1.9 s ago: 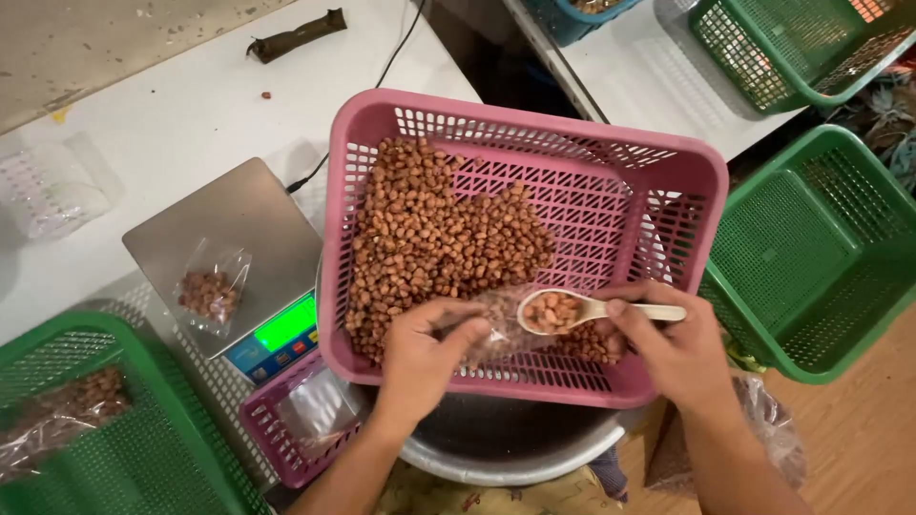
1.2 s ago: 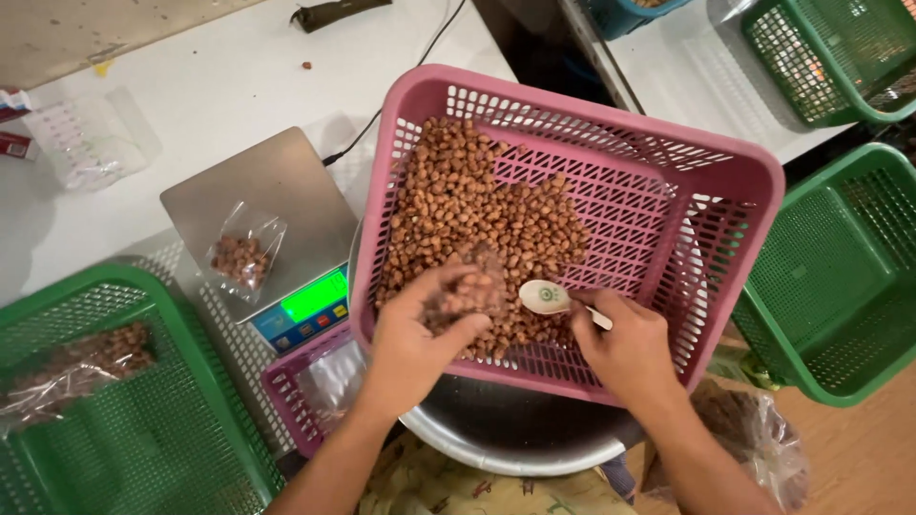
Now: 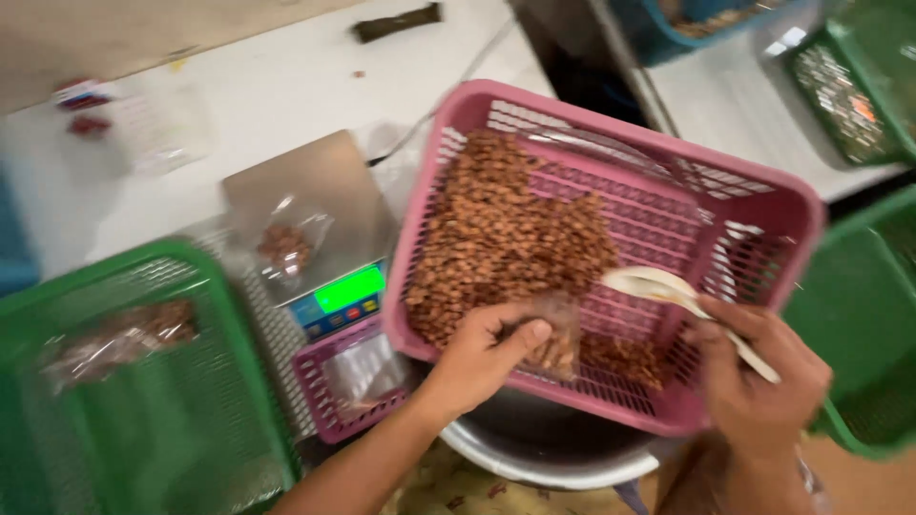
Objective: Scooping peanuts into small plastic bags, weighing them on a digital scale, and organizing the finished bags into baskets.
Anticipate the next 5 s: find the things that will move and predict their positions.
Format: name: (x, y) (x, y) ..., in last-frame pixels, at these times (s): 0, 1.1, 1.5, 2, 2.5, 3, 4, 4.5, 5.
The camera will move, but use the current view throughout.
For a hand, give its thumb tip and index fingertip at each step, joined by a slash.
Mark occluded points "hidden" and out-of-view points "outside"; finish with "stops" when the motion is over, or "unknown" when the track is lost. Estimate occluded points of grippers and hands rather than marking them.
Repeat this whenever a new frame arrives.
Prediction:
white plastic spoon: (684, 298) (628, 305) (655, 306) (636, 319) (570, 308) (628, 317) (672, 300) (657, 305) (617, 313)
small clear bag of peanuts: (288, 245) (167, 319) (161, 317) hidden hidden hidden hidden hidden hidden
small clear bag of peanuts: (548, 336) (299, 238) (299, 238) (299, 238) (299, 238) (299, 238) (299, 238) (302, 220) (244, 187)
small clear bag of peanuts: hidden hidden hidden hidden (402, 308) (526, 321) (537, 311) (325, 246) (293, 246)
left hand: (547, 323)/(561, 325) (153, 323)/(148, 308) (206, 295)/(194, 302) (332, 347)/(321, 349) (411, 323)/(399, 311) (506, 303)/(509, 312) (550, 336)/(547, 282) (333, 217)/(351, 246) (272, 202)/(250, 166)
right hand: (707, 317)/(706, 304) (639, 307)/(639, 299) (672, 311)/(672, 301) (650, 324)/(647, 312) (570, 303)/(556, 300) (647, 317)/(628, 307) (692, 323)/(692, 308) (675, 315)/(678, 299) (634, 324)/(636, 306)

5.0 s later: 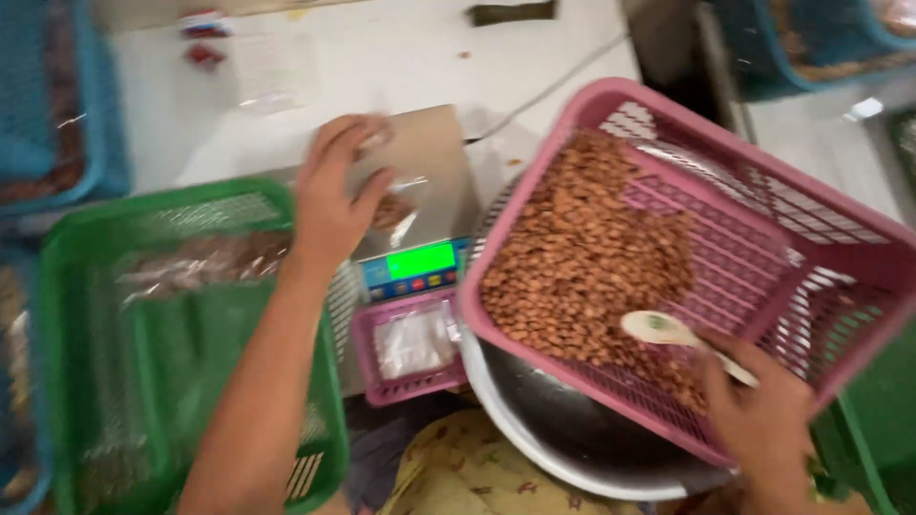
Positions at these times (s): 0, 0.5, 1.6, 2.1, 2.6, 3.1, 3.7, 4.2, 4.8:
white plastic spoon: (687, 339) (640, 332) (747, 333) (719, 340) (661, 340) (652, 349) (728, 336) (733, 332) (717, 333)
small clear bag of peanuts: (366, 146) (534, 287) (630, 333) (394, 211) (432, 207) (432, 207) (432, 207) (432, 207) (395, 201)
small clear bag of peanuts: (394, 209) (394, 209) (394, 209) (379, 181) (366, 158) (461, 238) (613, 336) (619, 342) (411, 214)
left hand: (387, 166)/(378, 127) (537, 319)/(492, 218) (624, 353)/(631, 309) (410, 179)/(392, 196) (349, 141)/(339, 111) (427, 204)/(431, 188) (614, 376)/(608, 266) (626, 386)/(619, 272) (404, 171)/(406, 194)
right hand: (704, 353)/(707, 336) (655, 338)/(652, 329) (760, 359)/(765, 345) (739, 352)/(737, 335) (677, 354)/(672, 337) (662, 353)/(654, 345) (751, 342)/(737, 329) (748, 361)/(741, 350) (737, 341)/(736, 325)

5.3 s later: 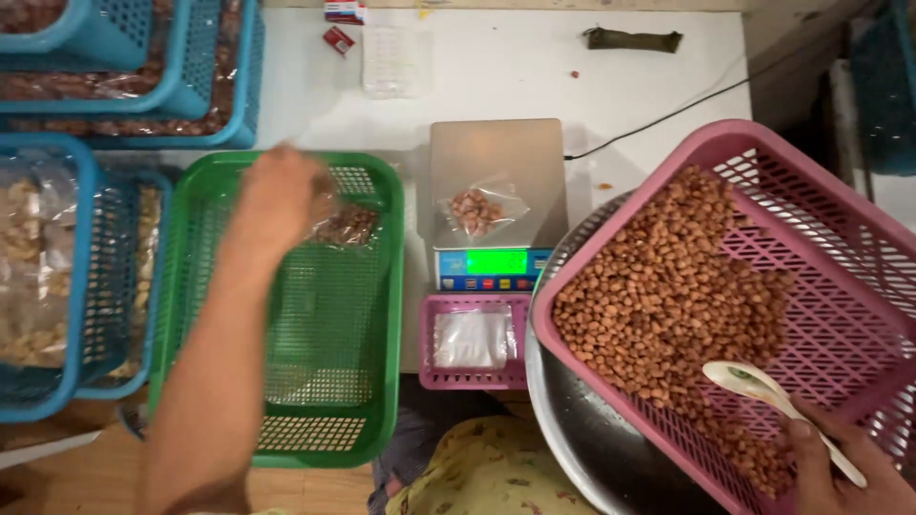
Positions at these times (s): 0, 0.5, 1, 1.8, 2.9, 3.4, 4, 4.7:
white plastic spoon: (781, 402) (781, 403) (772, 402) (701, 371) (791, 414) (725, 394) (869, 408) (820, 417)
small clear bag of peanuts: (315, 203) (348, 224) hidden hidden hidden hidden hidden hidden
small clear bag of peanuts: (479, 210) (479, 210) (479, 210) (479, 210) (479, 210) (479, 210) (479, 210) (489, 189)
small clear bag of peanuts: hidden hidden (481, 335) (581, 279) (708, 389) (635, 316) (696, 374) (507, 203)
left hand: (336, 204)/(329, 190) (366, 230)/(346, 211) (477, 345)/(461, 324) (572, 298)/(552, 261) (711, 423)/(722, 389) (637, 346)/(641, 298) (681, 400)/(714, 346) (524, 175)/(506, 191)
right hand: (793, 411)/(801, 403) (795, 405)/(796, 396) (788, 418)/(792, 403) (704, 370)/(693, 358) (787, 446)/(794, 432) (739, 402)/(728, 394) (895, 433)/(882, 415) (840, 433)/(845, 421)

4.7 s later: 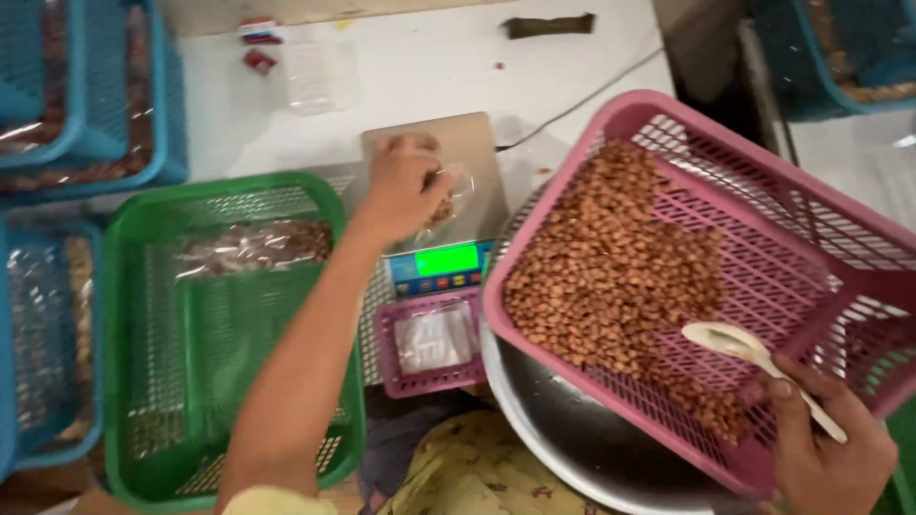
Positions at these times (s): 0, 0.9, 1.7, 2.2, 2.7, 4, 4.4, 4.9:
white plastic spoon: (763, 360) (714, 352) (720, 350) (732, 356) (737, 388) (733, 371) (737, 373) (818, 366)
small clear bag of peanuts: (424, 189) (249, 297) (193, 299) (201, 301) (209, 303) stops
small clear bag of peanuts: (445, 200) (416, 210) stops
small clear bag of peanuts: hidden hidden hidden hidden (428, 333) (622, 343) (651, 346) (666, 348)
left hand: (457, 170)/(443, 189) (233, 309)/(225, 278) (192, 319)/(190, 311) (257, 295)/(243, 287) (401, 354)/(407, 344) (604, 331)/(602, 325) (646, 344)/(645, 324) (669, 382)/(688, 329)
right hand: (781, 373)/(785, 360) (732, 359)/(728, 345) (738, 356)/(734, 340) (754, 372)/(754, 357) (754, 400)/(757, 399) (751, 373)/(738, 362) (758, 379)/(747, 364) (835, 404)/(835, 396)

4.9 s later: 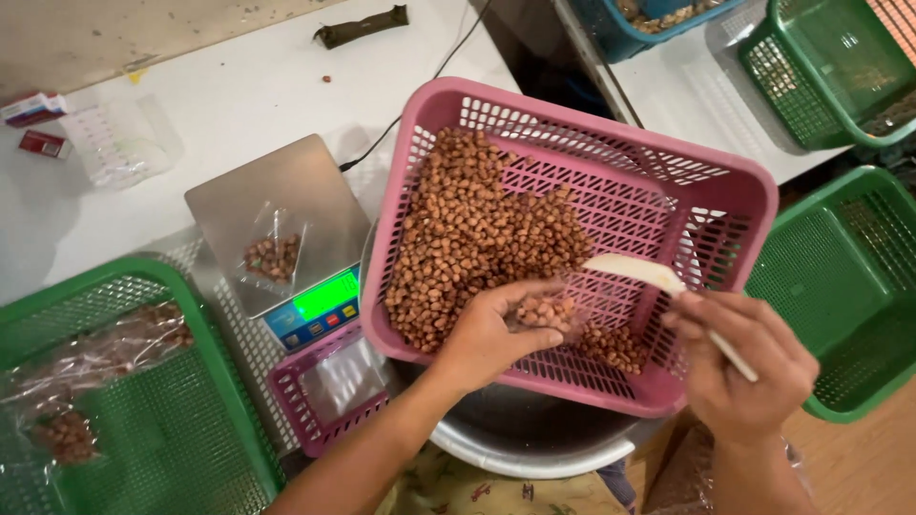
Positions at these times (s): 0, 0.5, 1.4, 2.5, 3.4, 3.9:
white plastic spoon: (670, 285) (665, 286) (552, 316) (565, 335) (561, 323) (586, 303)
small clear bag of peanuts: (273, 253) (273, 253) (356, 288) (470, 307) (471, 306) (480, 310)
small clear bag of peanuts: (545, 312) (397, 282) (270, 253) stops
left hand: (560, 342)/(564, 284) (402, 300)/(406, 312) (372, 317)/(277, 220) (489, 332)/(476, 263) (493, 335)/(480, 271) (494, 338)/(486, 272)
right hand: (692, 313)/(688, 307) (691, 296)/(682, 285) (565, 317)/(559, 310) (578, 333)/(569, 341) (565, 321)/(563, 332) (596, 306)/(588, 301)

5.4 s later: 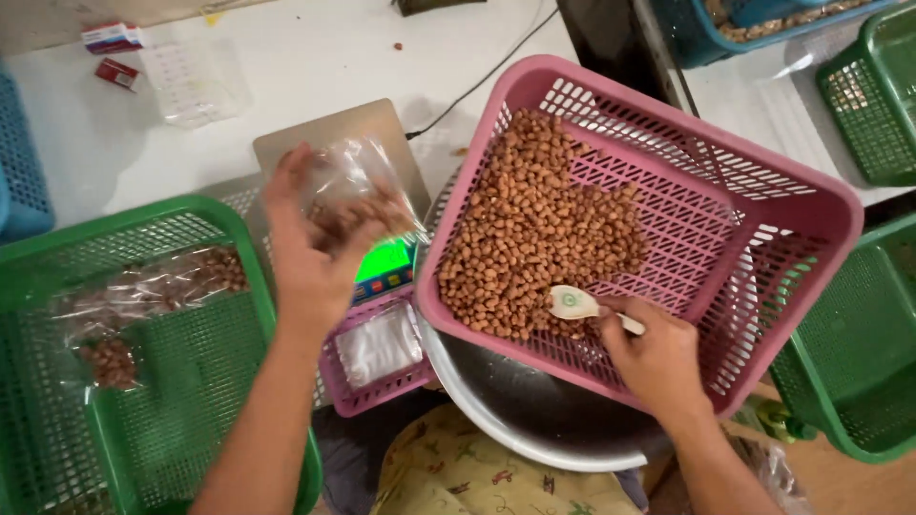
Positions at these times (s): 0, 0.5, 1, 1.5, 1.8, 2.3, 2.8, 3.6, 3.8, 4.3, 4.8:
white plastic spoon: (595, 308) (619, 307) (694, 285) (720, 297) (678, 304) (657, 303) (646, 298) (675, 323) (638, 324) (597, 301) (672, 316)
small clear bag of peanuts: hidden (336, 216) (336, 216) (336, 216) (333, 202) (101, 317) (111, 343) (138, 344) stops
small clear bag of peanuts: (358, 207) (512, 277) (575, 306) (513, 302) (347, 215) (335, 215) stops
small clear plastic bag: hidden hidden hidden hidden hidden hidden hidden hidden (411, 232) (448, 276) (567, 320)
left hand: (386, 221)/(310, 150) (525, 315)/(501, 218) (570, 339)/(577, 259) (511, 287)/(528, 292) (357, 169)/(342, 201) (111, 315)/(130, 317) (143, 348)/(82, 343) (374, 304)/(356, 298) (434, 257)/(413, 266) (476, 302)/(460, 267) (557, 292)/(568, 292)
right hand: (608, 311)/(603, 304) (639, 312)/(625, 307) (723, 318)/(701, 306) (744, 313)/(737, 298) (696, 312)/(693, 299) (668, 306)/(668, 301) (653, 300)/(658, 288) (687, 330)/(689, 321) (650, 335)/(643, 326) (615, 303)/(606, 292) (693, 315)/(682, 305)

